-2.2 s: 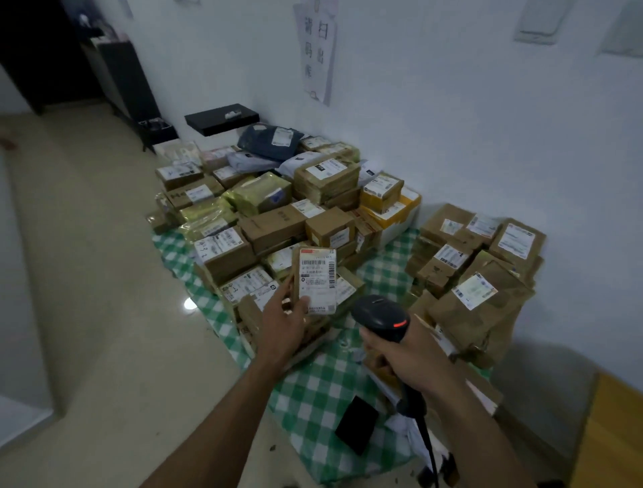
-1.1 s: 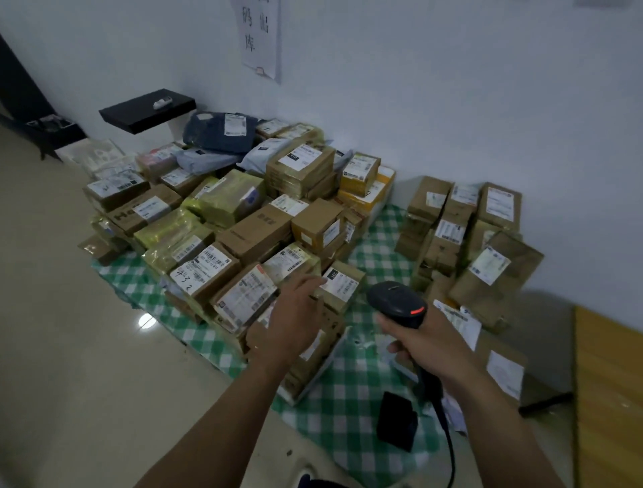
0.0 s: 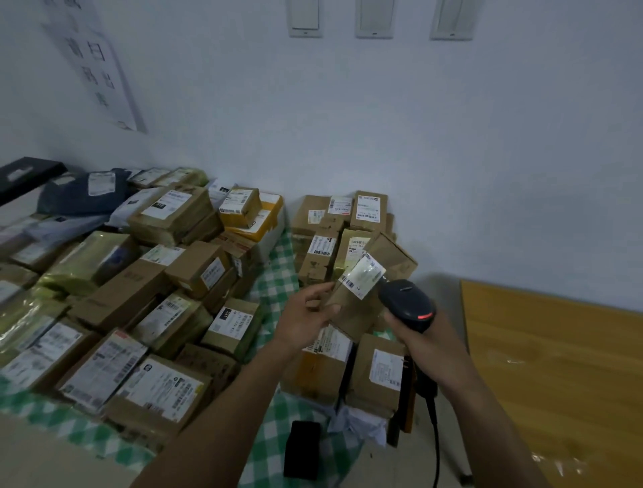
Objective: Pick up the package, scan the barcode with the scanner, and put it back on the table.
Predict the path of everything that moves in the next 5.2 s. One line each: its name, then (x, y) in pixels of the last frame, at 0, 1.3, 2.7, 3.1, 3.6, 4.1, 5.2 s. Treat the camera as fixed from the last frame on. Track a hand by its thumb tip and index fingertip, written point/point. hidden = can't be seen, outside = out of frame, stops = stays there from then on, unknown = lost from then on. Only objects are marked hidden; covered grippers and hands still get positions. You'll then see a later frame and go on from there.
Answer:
black barcode scanner: (411, 315) (303, 304) (303, 327) (308, 325) (314, 334) (346, 348) (289, 357)
flat brown box with small label: (368, 283) (258, 277) (218, 323) (222, 329) (211, 323) (210, 329) hidden
brown box with orange tape: (320, 360) (320, 360) (320, 360) (320, 360) (320, 360) (315, 342) (247, 321)
left hand: (337, 307)/(334, 283) (234, 276)/(238, 252) (201, 328)/(204, 337) (214, 341)/(212, 325) (232, 337)/(228, 322) (314, 353)/(303, 334) (237, 346)/(232, 298)
right hand: (384, 314)/(394, 298) (287, 332)/(297, 274) (283, 344)/(301, 308) (288, 340)/(308, 306) (294, 348)/(312, 319) (321, 356)/(337, 337) (270, 379)/(287, 329)

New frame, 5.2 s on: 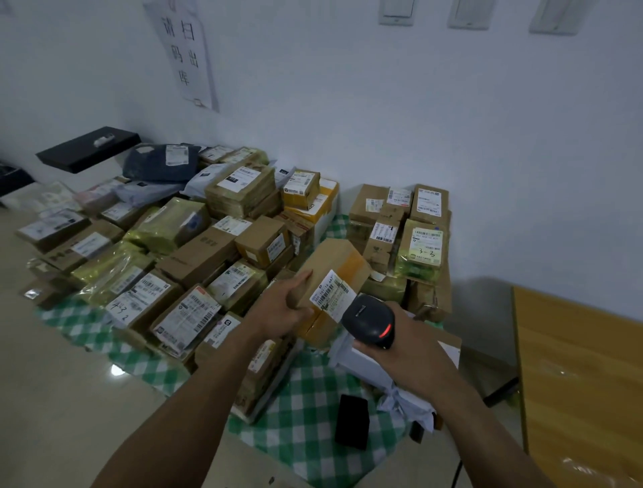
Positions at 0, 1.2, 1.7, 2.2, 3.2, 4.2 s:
black barcode scanner: (371, 326) (359, 326) (365, 321) (406, 329) (424, 352) (424, 348)
brown box with orange tape: (328, 290) (282, 282) (283, 283) (281, 282) (277, 287) (277, 287)
flat grey mailer bag: (357, 358) (357, 358) (357, 358) (357, 358) (378, 340) (382, 327)
left hand: (316, 311)/(309, 268) (270, 283)/(263, 262) (291, 301)/(282, 276) (305, 305)/(289, 278) (347, 356)/(344, 351) (365, 368)/(361, 324)
right hand: (355, 343)/(369, 301) (346, 341)/(359, 317) (350, 333)/(364, 311) (387, 339)/(406, 312) (405, 361)/(421, 340) (402, 353)/(415, 329)

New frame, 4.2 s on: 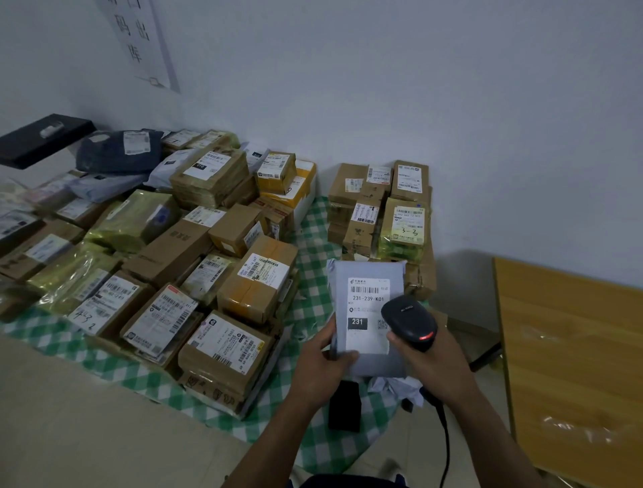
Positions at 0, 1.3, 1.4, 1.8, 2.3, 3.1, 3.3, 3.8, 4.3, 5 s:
black barcode scanner: (412, 331) (399, 315) (398, 315) (374, 332) (357, 351) (399, 357) (417, 356) (424, 353) (424, 355) (421, 339)
flat grey mailer bag: (368, 317) (335, 299) (334, 301) (276, 358) (265, 407) (305, 413) stops
white plastic mailer bag: hidden (355, 327) (355, 327) (355, 327) (355, 327) (355, 327) (356, 315) (361, 316) (356, 316) (370, 324)
left hand: (353, 355)/(346, 311) (330, 325)/(311, 296) (329, 325)/(310, 297) (276, 371)/(266, 334) (278, 419)/(278, 387) (328, 359)/(323, 357) (344, 321)/(332, 319) (326, 331)/(324, 333) (327, 332)/(329, 329) (330, 350)/(330, 329)
right hand: (389, 338)/(402, 312) (373, 307)/(370, 298) (371, 307)/(370, 299) (350, 331)/(351, 320) (335, 354)/(338, 347) (376, 355)/(379, 342) (393, 354)/(395, 338) (400, 353)/(402, 340) (402, 353)/(404, 343) (393, 341)/(400, 324)

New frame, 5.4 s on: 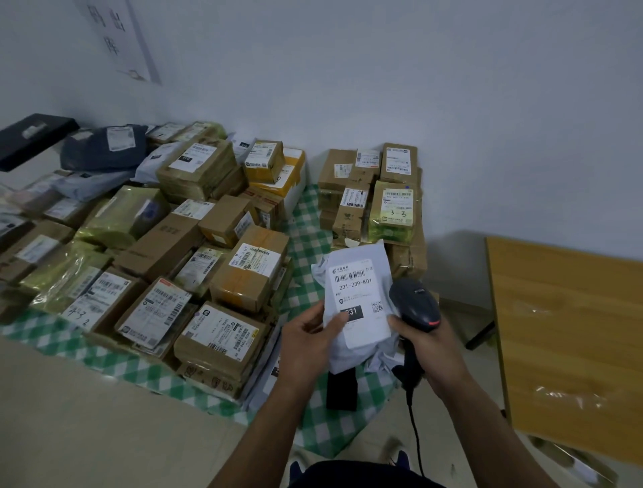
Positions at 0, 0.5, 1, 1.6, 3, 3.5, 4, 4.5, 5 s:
black barcode scanner: (415, 317) (394, 314) (390, 317) (387, 320) (427, 346) (480, 350) (460, 337) (450, 318) (416, 318)
white plastic mailer bag: (356, 304) (334, 289) (328, 292) (315, 306) (282, 373) stops
brown box with label folded over its edge: (416, 307) (416, 307) (416, 307) (416, 307) (416, 307) (418, 319) (419, 320) (390, 297) (354, 298)
left hand: (343, 318)/(335, 297) (328, 307)/(316, 285) (324, 311)/(312, 289) (299, 322)/(295, 304) (351, 357)/(346, 341) (422, 336)/(402, 316) (413, 342)/(392, 315) (391, 320)/(373, 284) (356, 320)/(335, 286)
right hand: (388, 321)/(397, 300) (371, 316)/(373, 300) (365, 322)/(364, 310) (363, 322)/(364, 302) (406, 353)/(411, 350) (456, 350)/(458, 341) (440, 331)/(443, 326) (430, 315)/(439, 299) (397, 328)/(405, 306)

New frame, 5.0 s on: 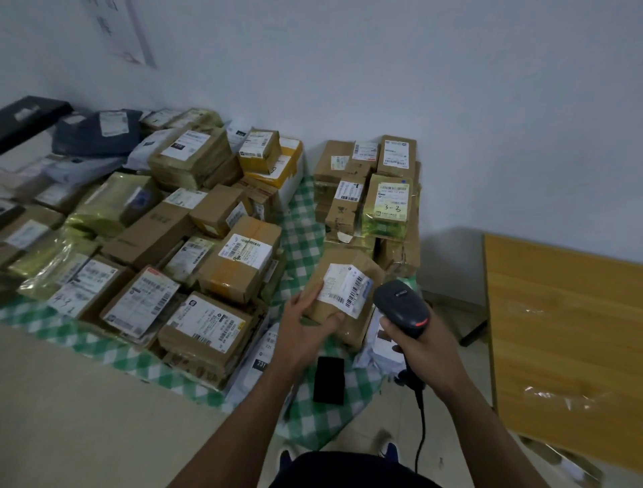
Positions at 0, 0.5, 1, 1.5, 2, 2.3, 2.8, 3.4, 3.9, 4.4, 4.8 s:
black barcode scanner: (403, 316) (384, 330) (384, 335) (315, 302) (276, 299) (311, 303) (424, 337) (461, 347) (462, 335) (439, 322) (413, 317)
brown box with label folded over its edge: (343, 293) (316, 289) (313, 290) (212, 250) (178, 238) (185, 247) stops
small white plastic mailer bag: (383, 345) (383, 345) (383, 345) (383, 345) (383, 345) (383, 345) (384, 329) (399, 327) (417, 322) (392, 305) (368, 303)
left hand: (343, 316)/(323, 281) (311, 305)/(300, 273) (310, 308)/(299, 276) (222, 279)/(194, 248) (182, 252)/(162, 234) (228, 265)/(213, 245) (372, 343)/(366, 339) (385, 353)/(368, 328) (390, 349)/(397, 342) (373, 317)/(371, 318) (358, 323)/(342, 295)
right hand: (383, 325)/(393, 303) (364, 346)/(376, 316) (364, 354)/(376, 319) (293, 319)/(307, 287) (254, 316)/(267, 286) (288, 317)/(302, 298) (402, 344)/(409, 337) (440, 350)/(448, 339) (439, 329)/(448, 322) (407, 329)/(418, 307) (388, 325)/(397, 299)

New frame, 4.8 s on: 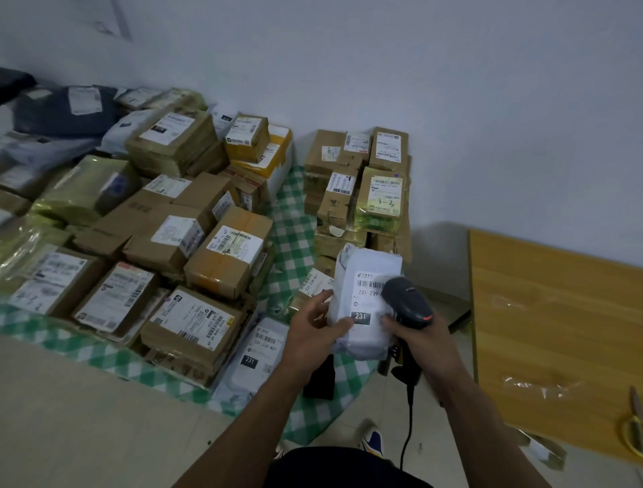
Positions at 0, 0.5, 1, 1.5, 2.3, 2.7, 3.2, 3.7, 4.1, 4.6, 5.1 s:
black barcode scanner: (408, 314) (392, 316) (392, 326) (391, 329) (347, 342) (358, 343) (366, 322) (362, 292) (367, 303) (368, 314) (361, 287)
small white plastic mailer bag: (364, 300) (330, 286) (325, 291) (320, 295) (259, 350) (255, 349) (254, 324) stops
small box wrapped in yellowish tape: (313, 287) (313, 287) (313, 287) (313, 287) (313, 287) (313, 287) (321, 285) (321, 289) (332, 293) (331, 291) (314, 278)
left hand: (353, 320)/(336, 291) (324, 306)/(305, 282) (321, 313)/(302, 289) (314, 317)/(296, 293) (263, 389)/(261, 351) (275, 402)/(268, 358) (315, 310)/(318, 294) (311, 312)/(311, 303) (335, 315)/(313, 295) (327, 311)/(320, 283) (303, 300)/(290, 260)
right hand: (383, 322)/(392, 296) (366, 314)/(368, 302) (365, 326)/(367, 315) (362, 329)/(365, 314) (321, 347)/(323, 329) (334, 347)/(338, 327) (347, 331)/(351, 319) (347, 301)/(351, 288) (350, 309)/(356, 298) (349, 313)/(360, 304) (342, 296)/(350, 285)

